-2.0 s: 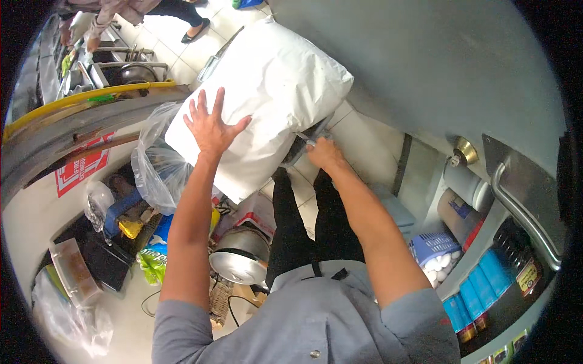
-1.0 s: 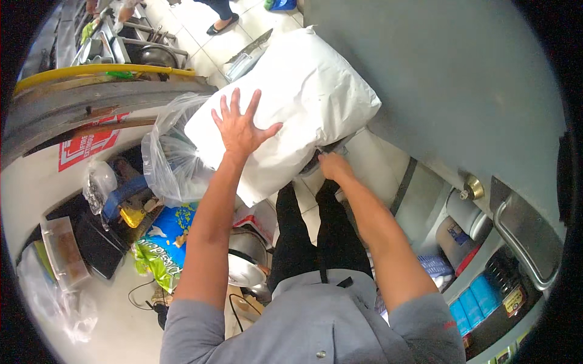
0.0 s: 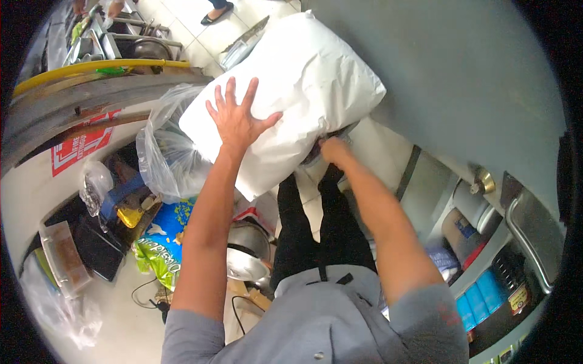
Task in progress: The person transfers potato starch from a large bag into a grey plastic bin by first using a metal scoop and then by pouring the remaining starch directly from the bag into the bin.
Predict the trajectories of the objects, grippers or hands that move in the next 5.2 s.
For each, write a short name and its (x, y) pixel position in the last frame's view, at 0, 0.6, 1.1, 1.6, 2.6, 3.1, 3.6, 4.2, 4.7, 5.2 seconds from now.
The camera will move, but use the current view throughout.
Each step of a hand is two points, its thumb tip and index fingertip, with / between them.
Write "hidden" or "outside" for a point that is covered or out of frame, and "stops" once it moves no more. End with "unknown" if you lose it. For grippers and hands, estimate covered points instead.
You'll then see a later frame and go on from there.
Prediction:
large white potato starch sack: (286, 98) (287, 101) (289, 103) (291, 105) (276, 101) (271, 100) (282, 95) (279, 102) stops
green-handled kitchen knife: (322, 138) (329, 141) (330, 144) (331, 147) hidden hidden hidden hidden (318, 133) hidden
right hand: (324, 144)/(326, 145) (334, 155)/(336, 153) (327, 146)/(331, 140) (333, 158)/(341, 154) (316, 134)/(325, 133) (322, 141)/(330, 143) (317, 137)/(321, 136) (313, 133)/(317, 126) (315, 135)/(320, 134) (312, 133)/(317, 128)

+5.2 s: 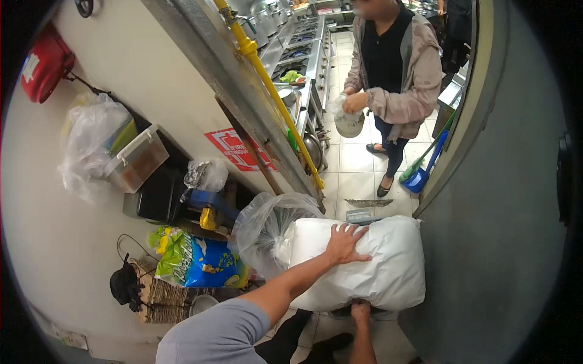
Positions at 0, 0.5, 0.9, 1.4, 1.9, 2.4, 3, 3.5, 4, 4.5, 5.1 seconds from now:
left hand: (371, 258)/(367, 225) (370, 260)/(368, 228) (373, 259)/(371, 227) (369, 259)/(367, 228) (373, 259)/(371, 226) (372, 258)/(370, 227) (370, 259)/(368, 227) (369, 260)/(369, 228) (369, 262)/(369, 230) (367, 260)/(366, 230) (312, 262)/(292, 249)
right hand: (356, 300)/(361, 299) (356, 301)/(361, 303) (359, 300)/(364, 302) (357, 301)/(360, 300) (359, 299)/(363, 301) (358, 302)/(358, 306) (354, 301)/(354, 301) (346, 298)/(349, 294) (352, 303)/(352, 304) (347, 300)/(350, 300) (348, 294)/(353, 291)

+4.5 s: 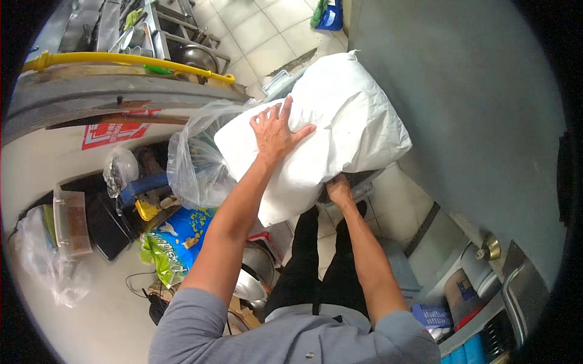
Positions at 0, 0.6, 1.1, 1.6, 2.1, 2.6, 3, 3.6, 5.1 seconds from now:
large white potato starch sack: (314, 135) (309, 138) (304, 140) (304, 143) (312, 142) (314, 143) (315, 145) stops
left hand: (313, 132)/(289, 99) (260, 170)/(233, 170) (262, 175)/(259, 175) (264, 176)/(256, 177) (267, 176)/(261, 173) (270, 175)/(264, 167) (274, 176)/(266, 168) (271, 179)/(266, 170) (267, 182)/(263, 171)
right hand: (327, 180)/(331, 178) (326, 172)/(330, 165) (334, 165)/(337, 163) (338, 161)/(340, 164) (335, 161)/(342, 161) (336, 164)/(343, 158) (356, 181)/(359, 176) (359, 182)/(364, 176) (370, 184)/(374, 179)

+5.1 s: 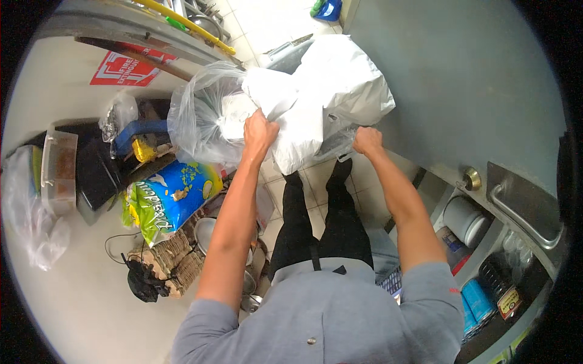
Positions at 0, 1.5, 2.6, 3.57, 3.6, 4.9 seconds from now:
large white potato starch sack: (315, 98) (308, 99) (280, 102) (313, 100) (314, 98) (303, 110)
green-handled kitchen knife: hidden (367, 158) (232, 132) (236, 117) stops
left hand: (271, 122)/(266, 115) (270, 126)/(267, 119) (286, 137)/(283, 136) (264, 138)/(263, 138) (265, 136)/(263, 137) (271, 118)/(267, 124)
right hand: (358, 140)/(362, 137) (391, 166)/(387, 171) (243, 136)/(247, 128) (360, 67)/(369, 70) (360, 67)/(368, 70) (317, 110)/(320, 97)

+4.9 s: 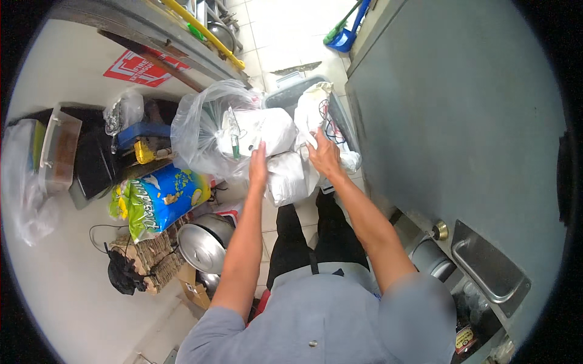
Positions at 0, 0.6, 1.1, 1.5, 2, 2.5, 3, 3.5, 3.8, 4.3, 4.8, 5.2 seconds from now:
large white potato starch sack: (299, 144) (310, 134) (314, 143) (318, 143) (310, 137) (314, 136) (315, 135) (314, 137) (325, 136) (317, 138) (316, 142) (321, 144)
left hand: (269, 146)/(263, 149) (282, 137)/(282, 138) (313, 132)/(287, 118) (307, 132)/(297, 129) (288, 116)/(276, 124) (308, 119)/(284, 115) (303, 162)/(277, 146) (336, 175)/(325, 163) (290, 199)/(289, 191) (257, 201)/(257, 195) (253, 215)/(250, 211) (258, 220)/(254, 217)
right hand: (312, 146)/(317, 134) (324, 151)/(325, 140) (309, 171)/(307, 166) (325, 180)/(325, 166) (350, 171)/(346, 160) (329, 174)/(323, 168) (350, 176)/(350, 166) (327, 145)/(340, 143) (343, 136)/(355, 134) (339, 134)/(353, 128) (341, 138)/(350, 131) (348, 141)/(355, 134)

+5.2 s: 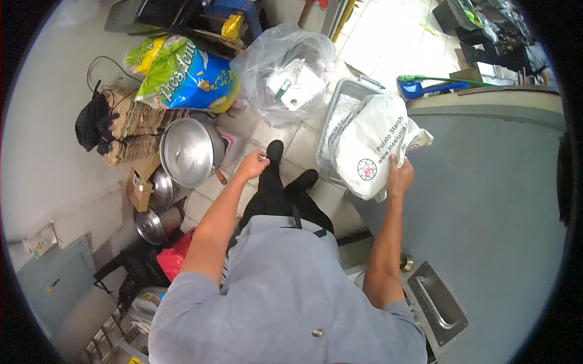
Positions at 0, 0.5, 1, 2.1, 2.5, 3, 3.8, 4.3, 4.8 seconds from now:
large white potato starch sack: (373, 146) (377, 155) (389, 157) (391, 144) (317, 95) (296, 74) (299, 64) (301, 72) (301, 68)
green-handled kitchen knife: (289, 82) (289, 82) (294, 77) (249, 106) (232, 70) (288, 47) (285, 50) (288, 61) (296, 60)
left hand: (268, 163)/(264, 158) (284, 114)/(276, 110) (285, 96)/(279, 89) (255, 119)/(250, 117) (240, 78)/(235, 80) (274, 62)/(272, 52) (282, 75)/(276, 65) (280, 82)/(272, 73) (295, 87)/(284, 73)
right hand: (395, 159)/(400, 158) (400, 171)/(402, 170) (413, 192)/(419, 193) (421, 174)/(421, 174) (350, 111)/(352, 109) (303, 81)/(306, 83) (287, 71)/(295, 72) (309, 105)/(324, 105) (297, 79)/(292, 79)

